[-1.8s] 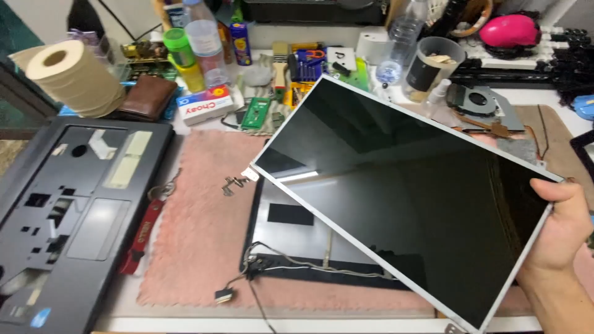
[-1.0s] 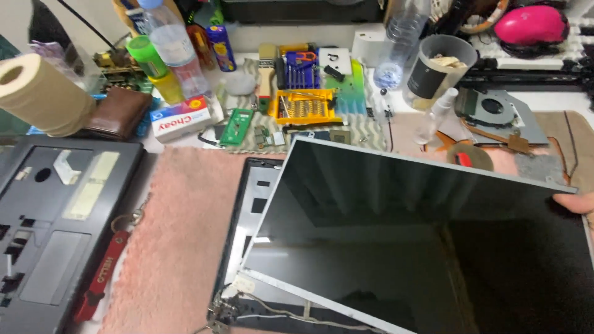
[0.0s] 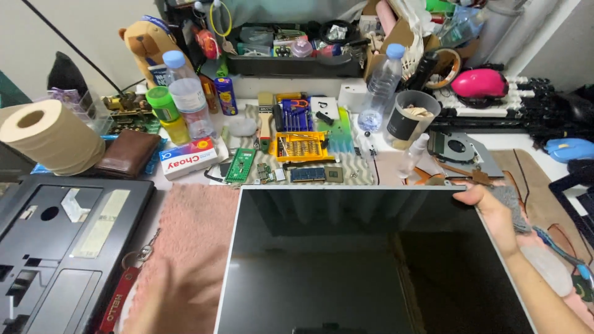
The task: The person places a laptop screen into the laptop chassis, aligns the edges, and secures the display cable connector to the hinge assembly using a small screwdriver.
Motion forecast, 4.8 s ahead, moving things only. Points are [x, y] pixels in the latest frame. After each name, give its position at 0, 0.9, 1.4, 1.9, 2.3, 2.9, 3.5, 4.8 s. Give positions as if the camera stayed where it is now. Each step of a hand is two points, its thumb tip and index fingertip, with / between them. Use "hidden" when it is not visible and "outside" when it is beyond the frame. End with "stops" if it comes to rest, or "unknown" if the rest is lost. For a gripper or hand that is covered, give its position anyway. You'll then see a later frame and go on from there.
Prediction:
laptop LCD screen panel: [364, 264] [348, 244] [345, 258] [353, 256] [367, 253] [348, 224] [356, 193] [360, 174]
grey display cable: outside outside outside outside outside outside outside [317, 316]
left hand: [165, 256]/[226, 250] [155, 282]/[188, 313] [232, 296]/[229, 260] [217, 284]/[214, 246] outside/[217, 240] [223, 214]/[221, 213] [252, 180]/[249, 172] [270, 160]/[268, 155]
right hand: [454, 211]/[456, 198] [466, 250]/[454, 225] [463, 245]/[451, 218] [467, 250]/[452, 222] [498, 239]/[479, 244] [525, 221]/[458, 214] [512, 235]/[521, 211] outside/[369, 287]

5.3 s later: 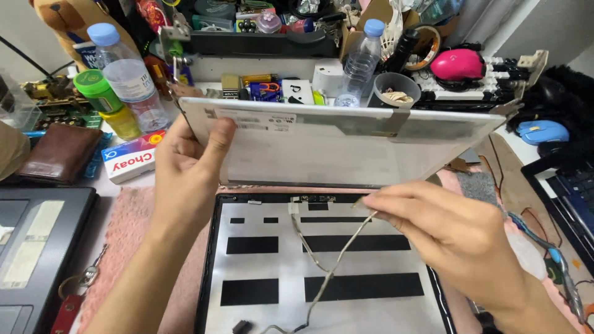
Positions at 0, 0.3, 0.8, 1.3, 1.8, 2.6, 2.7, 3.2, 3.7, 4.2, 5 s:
laptop LCD screen panel: [329, 144] [318, 138] [304, 131] [301, 135] [300, 134] [298, 132] [298, 130] [298, 129] [295, 132] [295, 130] [301, 128]
grey display cable: [327, 278] [330, 223] [330, 158] [333, 152] [332, 150] [331, 154] [330, 153] [333, 160] [334, 164] stops
left hand: [228, 123]/[230, 120] [228, 116]/[232, 113] [231, 107]/[237, 109] [230, 107]/[236, 109] [231, 106]/[236, 104] [266, 107]/[245, 102] [268, 106]/[244, 102] [273, 102]/[245, 94] [272, 103]/[245, 95] [274, 102]/[249, 92] [274, 100]/[247, 89]
right hand: [386, 218]/[368, 202] [382, 158]/[375, 153] [384, 102]/[382, 97] [386, 100]/[381, 96] [385, 100]/[377, 95] [379, 109]/[367, 102] [376, 110]/[364, 103] [372, 111]/[361, 105] [371, 112]/[365, 114] [375, 103]/[364, 104] [386, 95]/[384, 101]

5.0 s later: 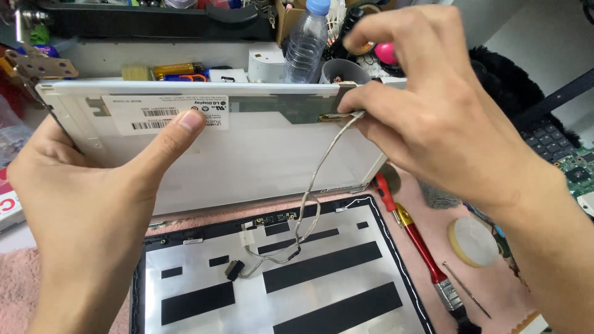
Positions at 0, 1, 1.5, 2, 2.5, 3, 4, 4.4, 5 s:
laptop LCD screen panel: [246, 148] [254, 150] [251, 150] [253, 149] [261, 154] [265, 205] [286, 272] [297, 293] [301, 296]
grey display cable: [306, 195] [307, 199] [305, 198] [304, 198] [308, 202] [306, 230] [295, 317] outside outside
left hand: [200, 112]/[153, 96] [200, 115]/[153, 101] [198, 113]/[155, 100] [198, 114]/[156, 105] [202, 120]/[156, 100] [169, 257]/[41, 227] outside outside outside
right hand: [356, 95]/[356, 104] [346, 127]/[346, 114] [334, 124]/[334, 115] [354, 122]/[354, 109] [363, 137]/[360, 104] [363, 195]/[362, 176] [392, 287]/[364, 286] [376, 329]/[349, 317] outside

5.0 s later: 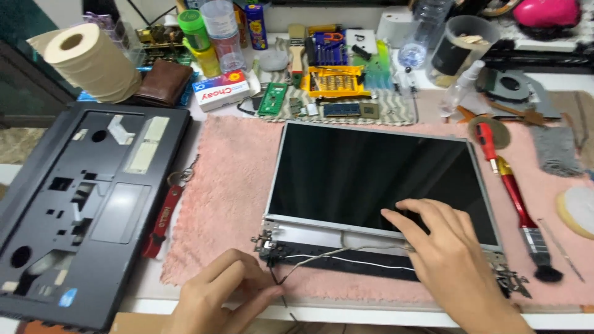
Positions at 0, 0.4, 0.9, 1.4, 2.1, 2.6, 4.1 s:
laptop LCD screen panel: [379, 184] [374, 185] [374, 185] [368, 186] [386, 191] [387, 203] [387, 199]
grey display cable: [329, 253] [328, 257] [341, 258] stops
left hand: [277, 291]/[264, 290] [263, 273]/[255, 272] [228, 248]/[237, 243] [229, 214]/[241, 202] [269, 251]/[284, 246] [272, 278]/[287, 257] [284, 302]/[300, 268]
right hand: [416, 241]/[386, 213] [460, 251]/[435, 219] [504, 333]/[497, 289] [510, 295]/[495, 293] [513, 297]/[489, 243] [526, 258]/[499, 237] [505, 279]/[508, 223]

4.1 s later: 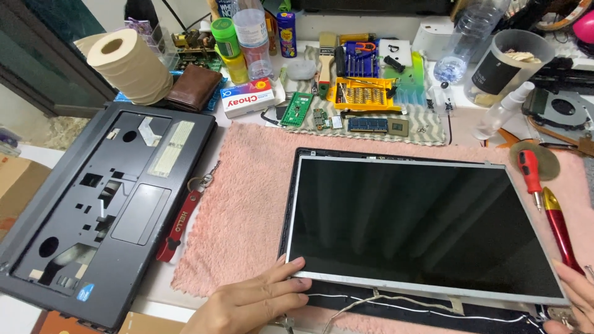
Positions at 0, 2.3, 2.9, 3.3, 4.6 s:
laptop LCD screen panel: [413, 225] [385, 208] [380, 210] [379, 208] [392, 207]
left hand: [293, 330]/[313, 294] [277, 222]/[275, 190] [297, 158]/[293, 146] [291, 155]/[297, 143] [344, 270]/[358, 258]
right hand: [545, 327]/[554, 264] [524, 239]/[511, 219] [484, 172]/[486, 152] [489, 166]/[483, 156] outside/[531, 319]

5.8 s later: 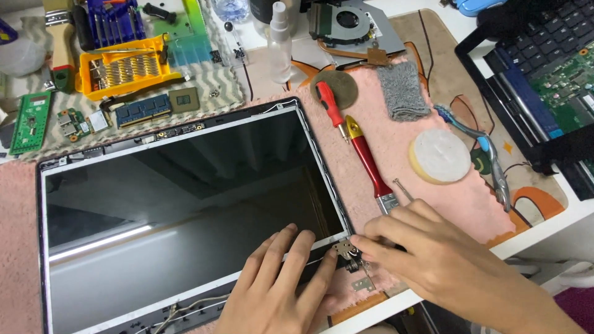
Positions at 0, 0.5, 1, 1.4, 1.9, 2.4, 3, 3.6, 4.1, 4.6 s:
laptop LCD screen panel: [190, 215] [191, 212] [193, 214] [190, 218] [207, 211] [207, 211] [221, 208] [198, 208] stops
grey display cable: [176, 313] [176, 313] [176, 313] [176, 313] [176, 313] [176, 313] [176, 313] [176, 313] outside outside
left hand: [335, 291]/[331, 254] [336, 281]/[335, 243] [333, 268]/[334, 245] [330, 264]/[334, 248] [249, 303]/[249, 275] [6, 208]/[6, 198] [27, 192]/[9, 168] outside outside outside
right hand: [382, 257]/[353, 244] [374, 280]/[354, 247] [399, 257]/[362, 242] [380, 271]/[353, 254] [368, 223]/[332, 218] [92, 168]/[106, 165] [62, 169]/[68, 160] outside outside outside

